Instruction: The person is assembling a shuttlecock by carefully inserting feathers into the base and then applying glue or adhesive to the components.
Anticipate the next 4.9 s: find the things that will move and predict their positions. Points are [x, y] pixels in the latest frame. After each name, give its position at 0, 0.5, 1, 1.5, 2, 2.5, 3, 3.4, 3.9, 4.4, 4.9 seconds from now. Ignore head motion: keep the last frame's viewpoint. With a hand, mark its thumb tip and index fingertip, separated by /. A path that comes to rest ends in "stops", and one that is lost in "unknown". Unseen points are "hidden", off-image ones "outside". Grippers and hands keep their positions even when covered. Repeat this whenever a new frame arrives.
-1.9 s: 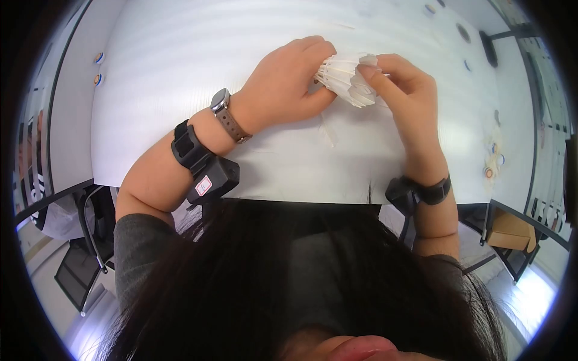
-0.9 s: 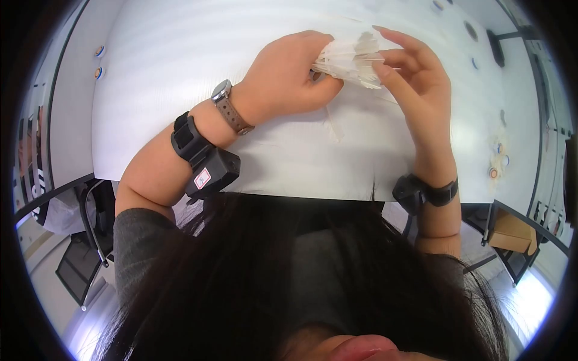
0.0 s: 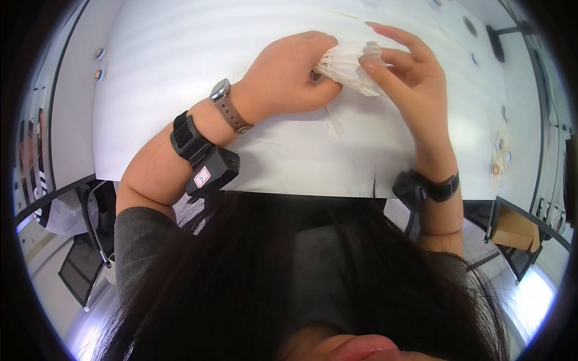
white feathered shuttlecock: [349, 68] [348, 66] [349, 60] [350, 59] [352, 60] [352, 69] [351, 63] [352, 62] [367, 75] [364, 77] [366, 82]
left hand: [333, 79]/[337, 56] [335, 78]/[337, 57] [342, 81]/[339, 57] [337, 80]/[340, 54] [342, 83]/[338, 52] [337, 80]/[340, 53] [336, 78]/[339, 51] [336, 73]/[339, 46] [337, 72]/[355, 52] [335, 64]/[357, 53] [335, 65]/[356, 55]
right hand: [368, 64]/[372, 31] [380, 60]/[383, 30] [383, 62]/[383, 26] [390, 55]/[397, 26] [387, 55]/[387, 29] [370, 67]/[374, 32] [377, 56]/[378, 33] [386, 53]/[388, 27] [389, 73]/[372, 49] [391, 77]/[377, 51] [393, 80]/[380, 62]

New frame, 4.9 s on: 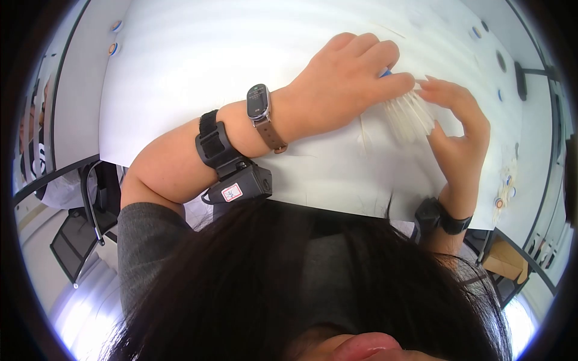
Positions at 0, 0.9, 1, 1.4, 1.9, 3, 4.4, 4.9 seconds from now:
white feathered shuttlecock: [407, 111] [409, 113] [409, 113] [408, 112] [418, 106] [416, 88] [415, 88] [414, 98]
left hand: [380, 86]/[404, 82] [382, 90]/[404, 86] [382, 90]/[404, 86] [381, 89]/[401, 85] [391, 111]/[413, 75] [392, 103]/[398, 63] [390, 110]/[400, 67] [399, 120]/[401, 81]
right hand: [433, 114]/[426, 95] [433, 117]/[427, 102] [431, 116]/[426, 101] [429, 113]/[424, 99] [436, 108]/[435, 101] [454, 105]/[444, 87] [449, 110]/[454, 84] [436, 115]/[440, 91]

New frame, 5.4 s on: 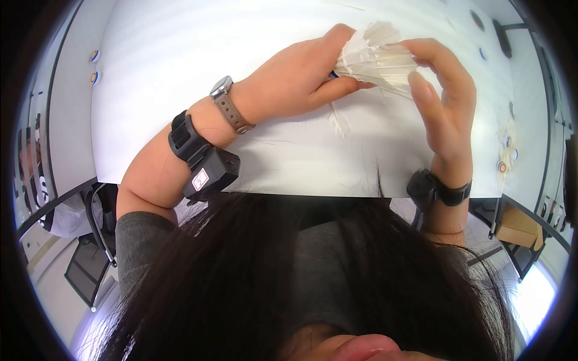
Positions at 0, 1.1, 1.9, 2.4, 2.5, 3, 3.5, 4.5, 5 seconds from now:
white feathered shuttlecock: [374, 60] [370, 68] [371, 58] [371, 57] [373, 63] [357, 107] [364, 84] [382, 98] [378, 70]
left hand: [355, 84]/[359, 40] [353, 98]/[362, 54] [356, 79]/[361, 47] [354, 77]/[356, 51] [355, 79]/[362, 51] [357, 112]/[371, 75] [352, 97]/[375, 60] [353, 101]/[361, 79] [355, 96]/[361, 63]
right hand: [398, 80]/[400, 52] [455, 75]/[399, 36] [454, 71]/[387, 35] [390, 103]/[378, 15] [355, 103]/[365, 19] [330, 117]/[325, 61] [328, 99]/[342, 50] [331, 121]/[361, 26] [334, 108]/[354, 7]

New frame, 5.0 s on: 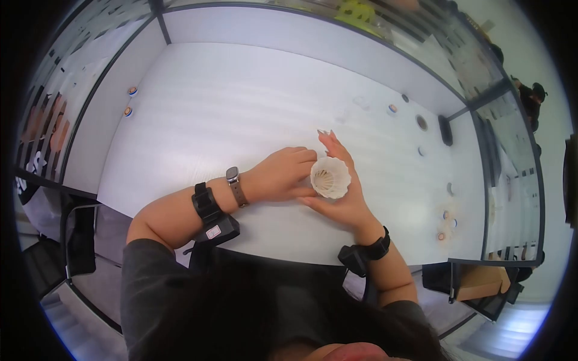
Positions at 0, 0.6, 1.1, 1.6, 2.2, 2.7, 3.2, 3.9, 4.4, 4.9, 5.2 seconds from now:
white feathered shuttlecock: [330, 178] [331, 167] [324, 164] [320, 156] [329, 160] [327, 150] [316, 137] [306, 118] [224, 66] [227, 67] [229, 75]
left hand: [315, 193]/[321, 173] [313, 184]/[324, 160] [309, 177]/[321, 155] [312, 176]/[318, 151] [312, 179]/[317, 151] [316, 172]/[318, 128] [312, 160]/[301, 111] [310, 139]/[298, 96] [232, 78]/[207, 52] [227, 83]/[200, 53] [227, 89]/[200, 58]
right hand: [302, 199]/[321, 140] [317, 185]/[325, 156] [317, 186]/[329, 149] [317, 183]/[328, 153] [319, 177]/[328, 152] [324, 174]/[335, 143] [329, 169]/[342, 138] [390, 150]/[369, 133] [410, 150]/[381, 139] [402, 151]/[388, 146] [403, 153]/[388, 145]

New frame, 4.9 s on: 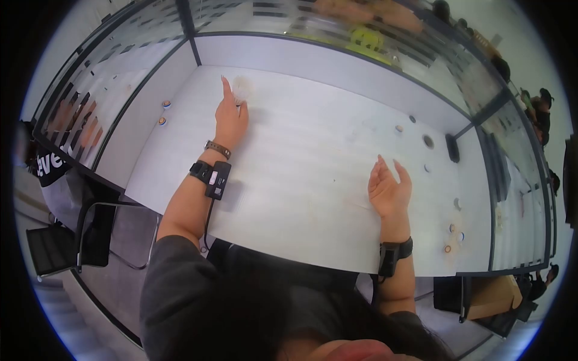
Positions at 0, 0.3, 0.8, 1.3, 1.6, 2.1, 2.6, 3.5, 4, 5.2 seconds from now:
white feathered shuttlecock: [242, 91] [244, 98] [238, 108] [241, 103] [235, 103] stops
cork base with blue band: [398, 130] [398, 130] [398, 130] [398, 130] [398, 130] [398, 130] [398, 130] [398, 130] hidden [281, 224]
left hand: [242, 105]/[220, 78] [243, 110]/[220, 82] [238, 111]/[221, 83] [242, 109]/[216, 85] [246, 106]/[223, 80] [265, 116]/[293, 103] [257, 112]/[294, 107] [288, 125]/[307, 106] [248, 178]/[260, 160] [285, 232]/[289, 221]
right hand: [395, 161]/[381, 157] [395, 163]/[383, 157] [402, 163]/[393, 156] [407, 161]/[400, 150] [406, 159]/[400, 151] [385, 132]/[389, 127] [388, 144]/[373, 118] [396, 145]/[404, 120] [387, 133]/[389, 116] [303, 202]/[315, 201]

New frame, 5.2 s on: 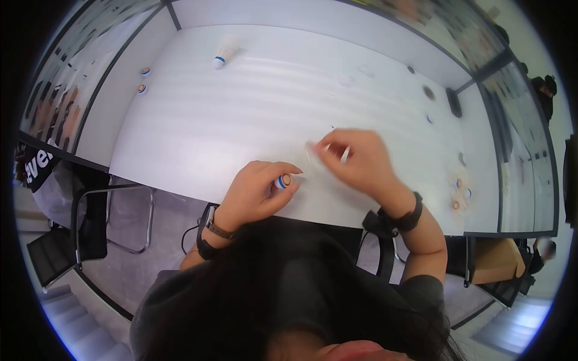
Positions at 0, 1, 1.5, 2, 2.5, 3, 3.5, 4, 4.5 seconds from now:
cork base with blue band: [284, 181] [288, 179] [287, 177] [283, 178] [281, 174] [282, 170] [288, 161] [289, 167] [285, 172]
white plastic feather-holder frame: [346, 80] [338, 81] [351, 90] [339, 188] [314, 201] [327, 203] [332, 190] [327, 158] [303, 163]
left hand: [294, 187]/[298, 174] [295, 188]/[296, 175] [295, 186]/[291, 166] [296, 187]/[279, 179] [296, 187]/[279, 181] [297, 183]/[282, 177] [289, 167]/[301, 162] [287, 155]/[303, 145] [289, 165]/[300, 147]
right hand: [314, 150]/[326, 149] [336, 87]/[337, 73] [344, 93]/[344, 83] [329, 191]/[328, 176] [308, 204]/[310, 193] [327, 203]/[328, 189] [328, 193]/[334, 174] [320, 169]/[328, 153] [303, 176]/[305, 156]

